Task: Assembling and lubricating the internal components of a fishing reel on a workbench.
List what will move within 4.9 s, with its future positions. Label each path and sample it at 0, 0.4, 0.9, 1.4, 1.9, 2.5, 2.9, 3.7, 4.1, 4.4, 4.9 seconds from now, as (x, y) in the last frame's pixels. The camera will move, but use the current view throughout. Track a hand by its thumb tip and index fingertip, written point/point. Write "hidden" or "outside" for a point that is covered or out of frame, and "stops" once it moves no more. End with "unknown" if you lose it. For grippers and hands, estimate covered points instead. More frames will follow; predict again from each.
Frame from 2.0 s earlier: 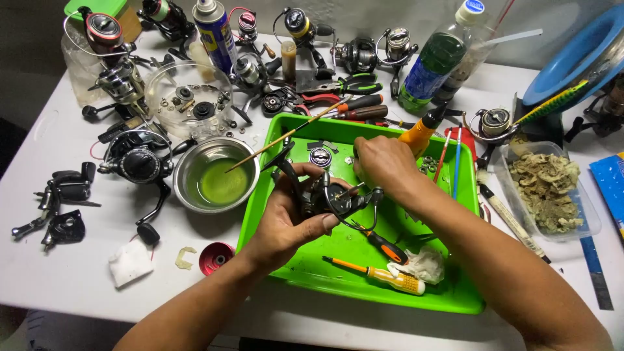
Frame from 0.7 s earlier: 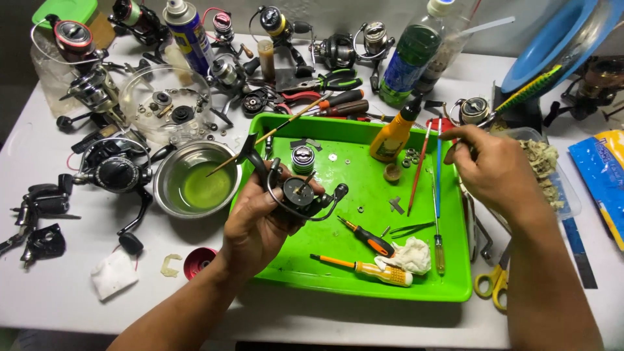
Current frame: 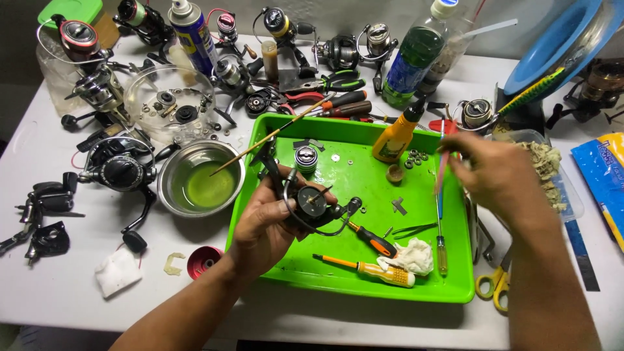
black spinning reel body without spool: (305, 203) (314, 215) (315, 211) (315, 210) (317, 212) (334, 237) (335, 241) (335, 235) (336, 230) (336, 226) (328, 214)
thin red-handled paintbrush: (444, 162) (479, 142) (459, 143) (456, 147) (468, 147) (484, 192) (467, 193) (473, 213) (480, 234) (477, 241) (484, 225)
left hand: (290, 206)/(292, 177) (308, 229)/(313, 199) (313, 224)/(308, 200) (313, 224)/(308, 199) (320, 226)/(314, 205) (343, 262)/(339, 227) (332, 260)/(340, 231) (336, 254)/(336, 222) (337, 247)/(336, 215) (340, 243)/(338, 208) (328, 223)/(323, 201)
right hand: (446, 165)/(440, 148) (463, 143)/(456, 140) (433, 153)/(430, 151) (427, 157)/(425, 152) (444, 153)/(440, 153) (453, 210)/(439, 208) (443, 210)/(429, 207) (464, 231)/(446, 224) (440, 242)/(427, 237) (435, 243)/(426, 239) (465, 239)/(446, 229)

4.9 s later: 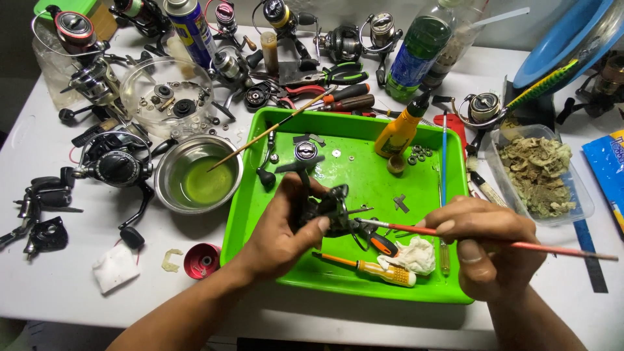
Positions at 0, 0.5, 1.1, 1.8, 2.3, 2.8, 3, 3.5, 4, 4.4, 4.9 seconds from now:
black spinning reel body without spool: (325, 212) (323, 215) (319, 215) (319, 214) (318, 212) (314, 218) (311, 222) (307, 216) (308, 217) (311, 219) (318, 215)
thin red-handled paintbrush: (483, 239) (445, 248) (432, 245) hidden (411, 254) (493, 184) (506, 176) (442, 146) (422, 158) (408, 166) (408, 166)
left hand: (325, 221)/(319, 198) (315, 210)/(318, 190) (313, 204)/(317, 191) (309, 204)/(322, 185) (308, 201)/(316, 184) (296, 217)/(307, 185) (292, 222)/(308, 191) (286, 216)/(300, 183) (288, 219)/(302, 185) (295, 219)/(305, 189) (312, 222)/(316, 198)
right hand: (465, 241)/(447, 230) (435, 241)/(416, 235) (434, 236)/(416, 236) (429, 234)/(405, 221) (415, 237)/(405, 238) (511, 171)/(497, 170) (498, 165)/(481, 158) (443, 172)/(433, 140) (419, 173)/(414, 148) (404, 181)/(406, 163) (374, 215)/(367, 206)

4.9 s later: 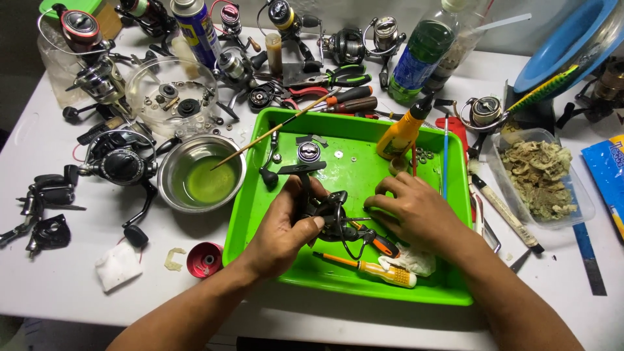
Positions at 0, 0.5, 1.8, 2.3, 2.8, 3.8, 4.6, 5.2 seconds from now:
black spinning reel body without spool: (324, 214) (329, 215) (340, 225) (341, 225) (343, 227) (345, 230) (347, 232) (348, 235)
left hand: (318, 221)/(322, 198) (328, 227)/(329, 200) (341, 239)/(346, 211) (342, 240)/(346, 212) (345, 241)/(348, 216) (346, 246)/(348, 218) (344, 249)/(350, 220) (346, 251)/(356, 221)
right hand: (377, 216)/(371, 206) (373, 215)/(375, 208) (366, 237)/(370, 221) (365, 237)/(370, 223) (366, 236)/(371, 221) (365, 239)/(372, 230) (371, 243)/(370, 227) (370, 245)/(370, 229)

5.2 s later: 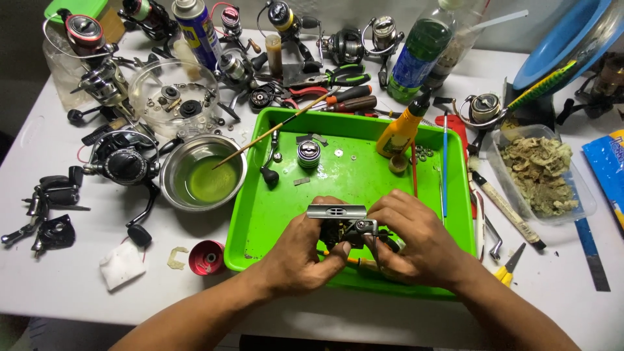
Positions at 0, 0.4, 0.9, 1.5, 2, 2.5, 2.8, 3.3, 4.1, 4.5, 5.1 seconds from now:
black spinning reel body without spool: (346, 231) (344, 230) (344, 228) (344, 227) (335, 218) (340, 221) (338, 222) (332, 219) (323, 222) (323, 223) (329, 227)
thin red-handled paintbrush: (414, 168) (414, 168) (414, 168) (414, 168) (414, 168) (414, 168) (437, 165) (513, 140) (457, 149) (455, 149) (484, 181)
left hand: (344, 247)/(353, 217) (343, 245)/(352, 216) (343, 242)/(350, 216) (345, 243)/(347, 218) (332, 222)/(334, 201) (335, 220)/(335, 205) (334, 222)/(335, 205) (317, 220)/(322, 194) (307, 222)/(316, 197) (306, 229)/(317, 201) (320, 239)/(329, 209)
right hand: (369, 241)/(368, 225) (364, 239)/(368, 223) (367, 238)/(371, 224) (366, 239)/(371, 225) (420, 184)/(419, 171) (415, 173)/(407, 160) (442, 167)/(427, 155) (507, 136)/(496, 136) (441, 153)/(437, 151) (443, 153)/(438, 150) (505, 170)/(491, 177)

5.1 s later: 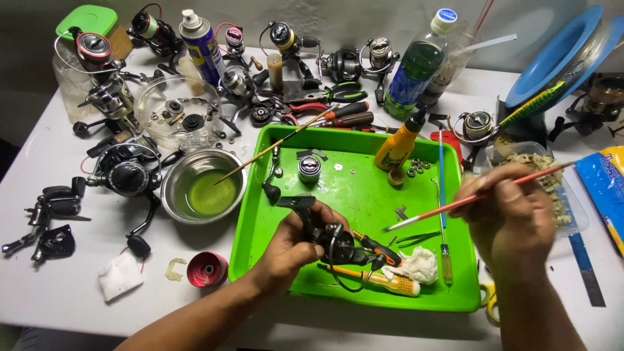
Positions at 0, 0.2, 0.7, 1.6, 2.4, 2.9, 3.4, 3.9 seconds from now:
black spinning reel body without spool: (329, 240) (335, 246) (338, 249) (331, 240) (325, 218) stops
thin red-handled paintbrush: (478, 197) (445, 211) (434, 214) (434, 218) (442, 226) (439, 245) stops
left hand: (319, 251)/(329, 221) (327, 257)/(341, 228) (331, 263)/(353, 240) (317, 246)/(325, 217) (315, 227)/(315, 203) (327, 228)/(323, 205) stops
right hand: (497, 187)/(484, 193) (460, 202)/(448, 204) (442, 207)/(431, 211) (447, 212)/(436, 215) (448, 221)/(435, 222) (435, 239)/(423, 235) (433, 247)/(419, 242) (435, 250)/(419, 243)

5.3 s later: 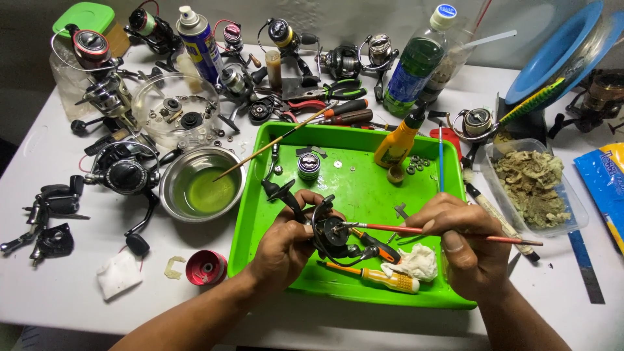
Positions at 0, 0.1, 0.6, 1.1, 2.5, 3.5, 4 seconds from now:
black spinning reel body without spool: (326, 230) (325, 230) (327, 228) (332, 230) (332, 241) (333, 231) (327, 224)
thin red-handled paintbrush: (442, 234) (442, 234) (445, 240) (449, 248) (451, 221) (455, 219) (467, 128)
left hand: (310, 230)/(319, 203) (309, 230)/(319, 203) (314, 230)/(321, 205) (330, 245)/(334, 218) (324, 254)/(333, 229) (322, 234)/(327, 210) (311, 227)/(314, 199)
right hand: (447, 234)/(429, 231) (448, 234)/(429, 232) (448, 240)/(429, 236) (440, 242)/(424, 238) (457, 215)/(443, 221) (463, 214)/(448, 217) (468, 157)/(463, 142)

